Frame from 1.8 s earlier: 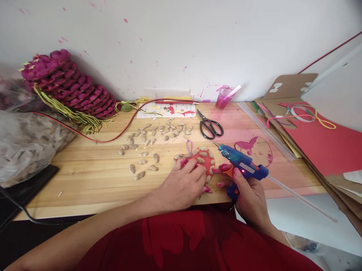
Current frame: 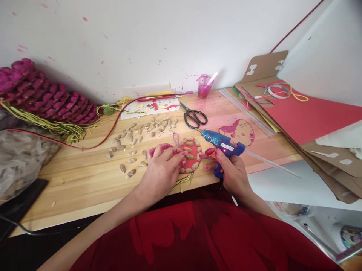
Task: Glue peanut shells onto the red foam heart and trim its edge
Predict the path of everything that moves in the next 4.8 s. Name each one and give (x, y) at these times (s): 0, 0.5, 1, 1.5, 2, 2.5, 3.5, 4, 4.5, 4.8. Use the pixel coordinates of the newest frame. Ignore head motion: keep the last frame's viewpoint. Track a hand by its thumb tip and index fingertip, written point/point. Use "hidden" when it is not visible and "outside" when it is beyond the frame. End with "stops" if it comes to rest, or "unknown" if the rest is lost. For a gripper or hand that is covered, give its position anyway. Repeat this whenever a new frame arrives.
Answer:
red foam heart with peanut shells and tassel: (188, 156) (188, 155) (182, 158) (180, 160) (180, 159) (179, 156) stops
left hand: (180, 162)/(188, 154) (190, 169)/(191, 161) (171, 171)/(166, 143) (169, 172)/(162, 146) (168, 169)/(163, 143) (143, 165)/(148, 161) (104, 161)/(109, 163) (92, 151)/(102, 153) (93, 151)/(104, 153) (95, 153)/(106, 152)

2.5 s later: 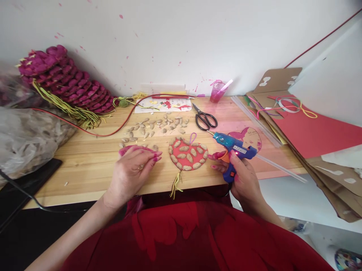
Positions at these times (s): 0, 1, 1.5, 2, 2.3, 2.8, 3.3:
left hand: (156, 158)/(161, 155) (120, 150)/(123, 152) (109, 139)/(117, 142) (109, 139)/(118, 142) (111, 141)/(119, 142) (118, 134)/(118, 146) (152, 117)/(154, 124)

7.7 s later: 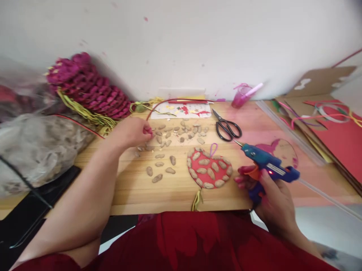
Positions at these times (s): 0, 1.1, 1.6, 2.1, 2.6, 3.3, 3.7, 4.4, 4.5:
left hand: (150, 135)/(148, 136) (194, 165)/(188, 169) (191, 165)/(190, 167) (191, 162)/(190, 165) (193, 164)/(191, 166) (185, 158)/(187, 161) (193, 163)/(193, 165) (156, 143)/(159, 142) (163, 143)/(167, 143)

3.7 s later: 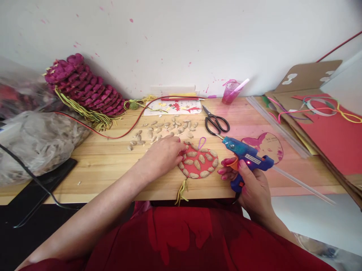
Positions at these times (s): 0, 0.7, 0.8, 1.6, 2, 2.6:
blue hot glue gun: (248, 157) (247, 156) (245, 155) (245, 155) (246, 157) (296, 160)
left hand: (180, 154)/(181, 157) (146, 137)/(149, 136) (152, 137)/(157, 137) (161, 129)/(167, 126) (161, 128)/(168, 124) (161, 128)/(166, 129)
right hand: (239, 160)/(228, 163) (236, 161)/(230, 160) (236, 161)/(229, 161) (236, 159)/(226, 162) (238, 158)/(228, 162) (293, 152)/(281, 158)

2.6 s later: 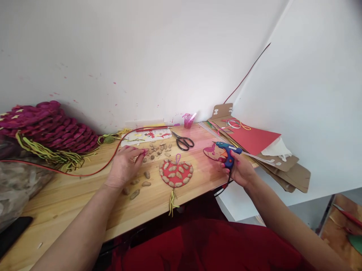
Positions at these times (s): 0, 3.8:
blue hot glue gun: (228, 151) (211, 152)
clear plastic bag of peanut shells: (17, 190) outside
left hand: (144, 152)/(148, 152) outside

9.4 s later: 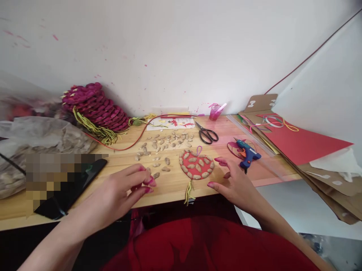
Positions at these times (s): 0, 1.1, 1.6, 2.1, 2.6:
left hand: (146, 186)/(150, 187) (139, 158)/(142, 155) (140, 161)/(144, 155) (154, 166)/(155, 171) (179, 182)/(181, 174)
right hand: (210, 181)/(216, 161) (207, 178)/(212, 161) (204, 179)/(209, 160) (201, 180)/(206, 154) (198, 180)/(198, 151)

